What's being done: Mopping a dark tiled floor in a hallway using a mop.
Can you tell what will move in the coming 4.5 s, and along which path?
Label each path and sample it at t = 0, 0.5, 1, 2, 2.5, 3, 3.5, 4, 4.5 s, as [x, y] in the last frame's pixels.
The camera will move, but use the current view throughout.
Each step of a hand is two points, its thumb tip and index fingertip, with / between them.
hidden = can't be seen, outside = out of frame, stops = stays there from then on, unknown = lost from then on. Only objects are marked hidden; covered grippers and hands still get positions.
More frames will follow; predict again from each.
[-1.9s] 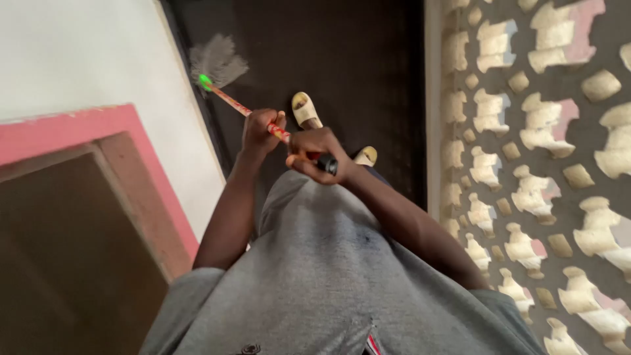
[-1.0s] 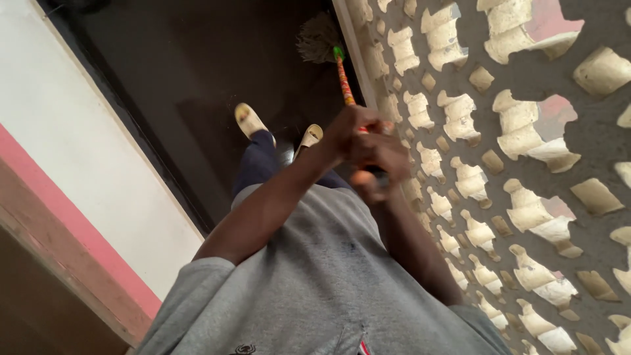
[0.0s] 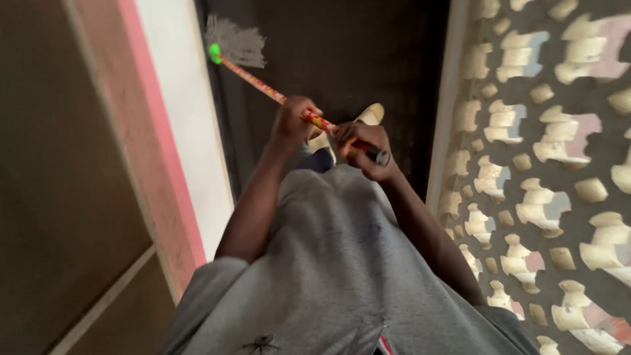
string mop with red patterned handle: [268, 91] [248, 111] [347, 138] [302, 153] [481, 175] [479, 150] [421, 157] [481, 152] [461, 189]
left hand: [318, 118]/[314, 113] [292, 121]/[278, 133] [368, 160]/[351, 162] [323, 160]/[312, 168] [457, 186]/[446, 183] [465, 155]/[441, 161] [433, 172]/[417, 167] [479, 170]/[461, 173] [464, 205]/[445, 206]
right hand: [348, 150]/[348, 152] [292, 214]/[312, 210] [320, 267]/[348, 263] [347, 258]/[367, 258] [475, 277]/[497, 281] [478, 262]/[479, 248] [453, 238]/[472, 233] [479, 259]/[490, 255] [465, 284]/[484, 285]

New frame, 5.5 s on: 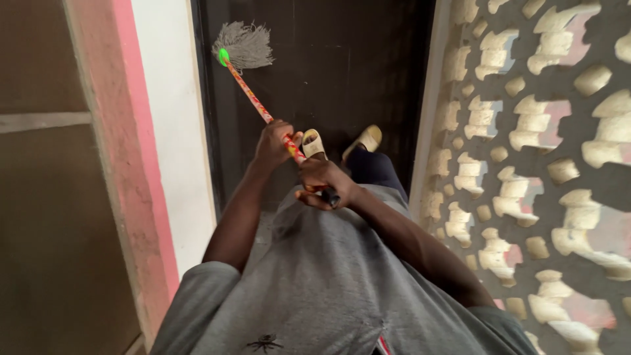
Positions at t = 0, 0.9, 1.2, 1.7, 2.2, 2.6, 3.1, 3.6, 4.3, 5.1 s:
string mop with red patterned handle: [258, 106] [449, 130] [410, 131] [337, 147] [464, 159] [402, 156] [246, 161] [350, 171] [473, 142] outside
left hand: [302, 134]/[286, 141] [453, 164]/[436, 165] [435, 163]/[416, 168] [366, 165]/[354, 171] [476, 193]/[472, 189] [433, 181]/[424, 180] [296, 171]/[285, 178] [369, 185]/[353, 187] [449, 176]/[433, 170] [421, 58]/[415, 49]
right hand: [299, 195]/[321, 190] [445, 213]/[466, 221] [496, 217]/[494, 218] [404, 216]/[416, 215] [552, 252]/[566, 258] [501, 243]/[487, 238] [305, 227]/[311, 228] [360, 262]/[387, 268] [485, 217]/[477, 229] [419, 53]/[423, 72]

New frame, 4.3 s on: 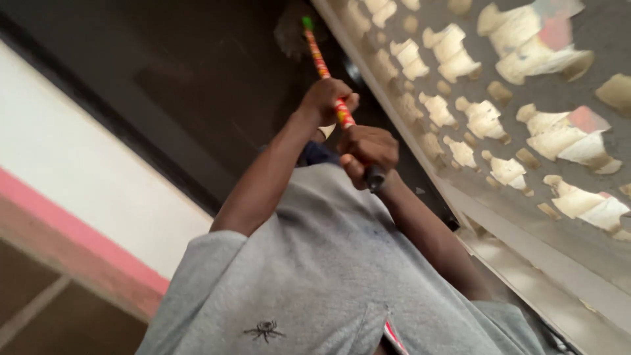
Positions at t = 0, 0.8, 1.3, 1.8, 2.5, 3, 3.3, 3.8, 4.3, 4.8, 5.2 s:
string mop with red patterned handle: [322, 69] outside outside [251, 168] [274, 189] [274, 262] [272, 261] [352, 219] [316, 233] [202, 301] [212, 297]
left hand: [356, 99]/[340, 105] [242, 22]/[229, 20] [263, 55]/[239, 50] [252, 202]/[240, 189] [246, 203]/[240, 194] [229, 262]/[231, 247] [228, 249]/[229, 233] [302, 217]/[302, 202] [269, 219]/[274, 208] [163, 269]/[173, 259] [167, 286]/[171, 269]
right hand: [345, 152]/[356, 163] [184, 55]/[207, 64] [193, 67]/[220, 91] [156, 222]/[183, 235] [148, 245]/[166, 261] [216, 293]/[213, 319] [255, 261]/[238, 280] [293, 258]/[279, 269] [244, 257]/[228, 275] [152, 311]/[127, 327] outside

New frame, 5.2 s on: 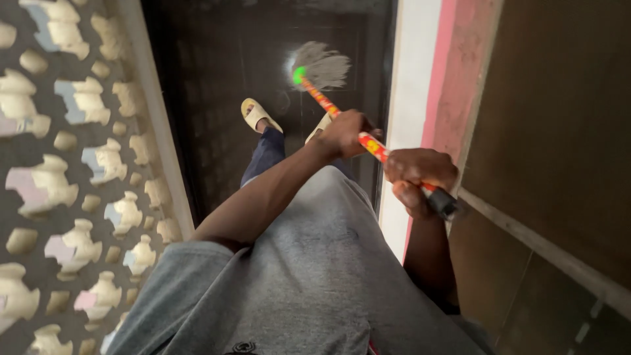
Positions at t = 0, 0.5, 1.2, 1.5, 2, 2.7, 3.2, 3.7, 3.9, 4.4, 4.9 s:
string mop with red patterned handle: [328, 106] [231, 123] [211, 160] [264, 185] [304, 200] [192, 214] [293, 260] [347, 294] [308, 282] [245, 272] [302, 316]
left hand: [381, 135]/[368, 140] [279, 142]/[271, 145] [257, 172]/[244, 174] [298, 197]/[285, 196] [330, 219]/[317, 217] [242, 212]/[233, 214] [328, 259]/[312, 255] [369, 291]/[361, 284] [333, 280]/[332, 271] [267, 257]/[262, 256] [328, 301]/[323, 293]
right hand: [398, 180]/[415, 188] [291, 179]/[305, 172] [229, 244]/[252, 240] [223, 302]/[257, 296] [261, 286]/[286, 294] [226, 286]/[236, 284] outside outside outside [279, 340]/[285, 339] outside

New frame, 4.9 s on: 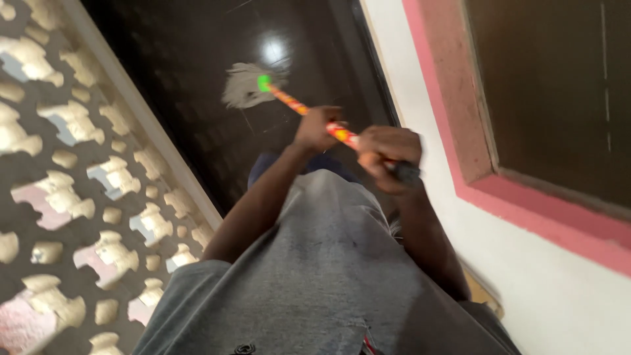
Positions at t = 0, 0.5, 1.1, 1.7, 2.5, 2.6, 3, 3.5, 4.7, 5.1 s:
string mop with red patterned handle: [298, 106] [327, 132] [189, 202] [287, 175] [321, 185] [303, 195] [269, 214] [364, 201] [252, 290] [280, 293]
left hand: [345, 126]/[337, 123] [360, 160]/[348, 159] [254, 190]/[247, 197] [332, 180]/[323, 182] [363, 177]/[354, 179] [345, 186]/[338, 190] [306, 205]/[301, 206] [392, 202]/[384, 204] [293, 268]/[288, 267] [317, 270]/[310, 275]
right hand: [363, 154]/[374, 160] [343, 219]/[348, 221] [247, 233]/[253, 233] [311, 271]/[333, 280] [404, 229]/[404, 228] [381, 235]/[380, 232] [337, 249]/[344, 245] [387, 309]/[421, 303] outside/[314, 346] outside

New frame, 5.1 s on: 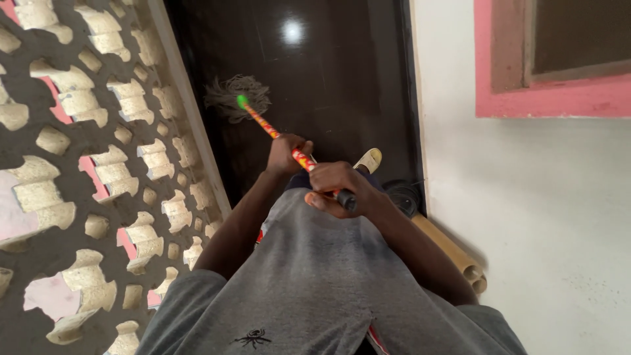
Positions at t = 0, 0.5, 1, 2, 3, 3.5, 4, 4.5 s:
string mop with red patterned handle: [269, 129] [428, 133] [395, 148] [419, 141] [214, 123] [210, 125] [249, 164] [244, 146]
left hand: [310, 144]/[301, 152] [437, 159]/[422, 159] [415, 161]/[401, 167] [428, 159]/[412, 163] [273, 130]/[266, 141] [263, 101]/[267, 112] [281, 131]/[287, 142] [265, 96]/[276, 111]
right hand: [309, 199]/[334, 196] [426, 198]/[448, 206] [452, 216]/[460, 214] [407, 211]/[425, 213] [251, 191]/[269, 181] [253, 116]/[271, 106] [296, 129]/[299, 117] [281, 104]/[288, 81]

